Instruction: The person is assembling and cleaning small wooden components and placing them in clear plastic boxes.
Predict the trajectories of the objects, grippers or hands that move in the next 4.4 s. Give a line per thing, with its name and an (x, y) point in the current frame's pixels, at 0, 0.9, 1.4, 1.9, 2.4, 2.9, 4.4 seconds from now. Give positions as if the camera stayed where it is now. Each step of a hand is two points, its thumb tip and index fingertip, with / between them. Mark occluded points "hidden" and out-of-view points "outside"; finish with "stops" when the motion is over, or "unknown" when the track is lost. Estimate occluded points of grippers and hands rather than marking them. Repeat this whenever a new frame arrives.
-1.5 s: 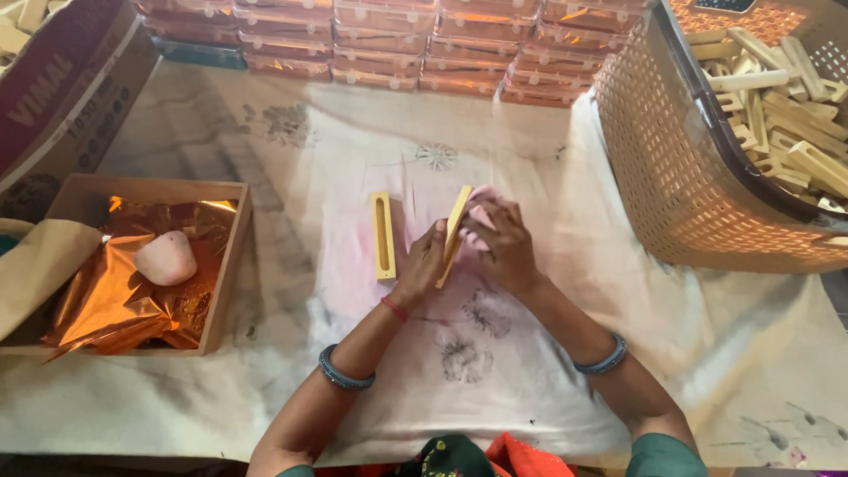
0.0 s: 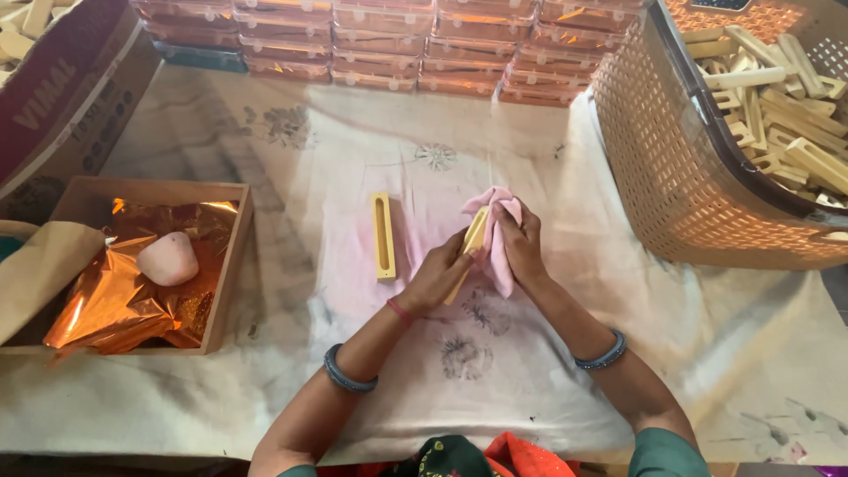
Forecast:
pink cloth: (497, 232) (430, 273) (444, 256) (492, 242) (442, 273) (440, 292) (453, 290)
slotted wooden block: (466, 252) (427, 230) (444, 232) (459, 252) (431, 227) stops
left hand: (475, 250)/(475, 224) (416, 217)/(439, 221) (423, 216)/(451, 225) (466, 239)/(474, 248) (417, 215)/(440, 231) (430, 221)/(432, 222) (417, 213)/(436, 238)
right hand: (496, 208)/(483, 200) (441, 294)/(430, 283) (446, 278)/(433, 249) (488, 217)/(483, 205) (438, 284)/(445, 244) (438, 306)/(432, 281) (439, 297)/(435, 274)

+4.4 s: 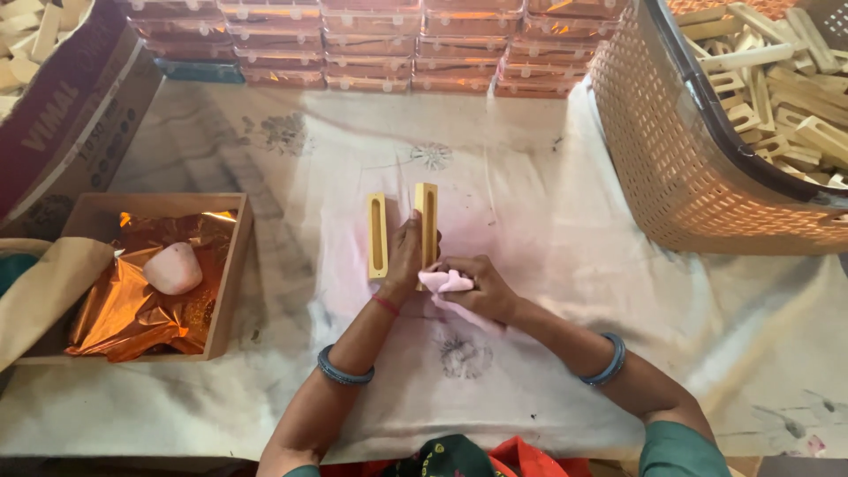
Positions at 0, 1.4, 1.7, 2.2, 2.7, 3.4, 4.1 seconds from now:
pink cloth: (450, 288) (612, 246) stops
slotted wooden block: (427, 232) (371, 214) (429, 223) (457, 230) (447, 234) (444, 232) (462, 219)
slotted wooden block: (378, 236) (440, 234) (469, 235) (476, 196) (450, 223) (444, 223) (464, 209)
left hand: (412, 212)/(432, 236) (361, 192)/(375, 180) (423, 212)/(414, 172) (426, 237)/(405, 189) (415, 236)/(405, 190) (414, 238)/(406, 190) (425, 242)/(406, 192)
right hand: (436, 295)/(431, 272) (456, 250)/(444, 222) (478, 216)/(468, 204) (486, 213)/(487, 192) (463, 239)/(465, 213) (457, 243)/(456, 216) (476, 228)/(476, 199)

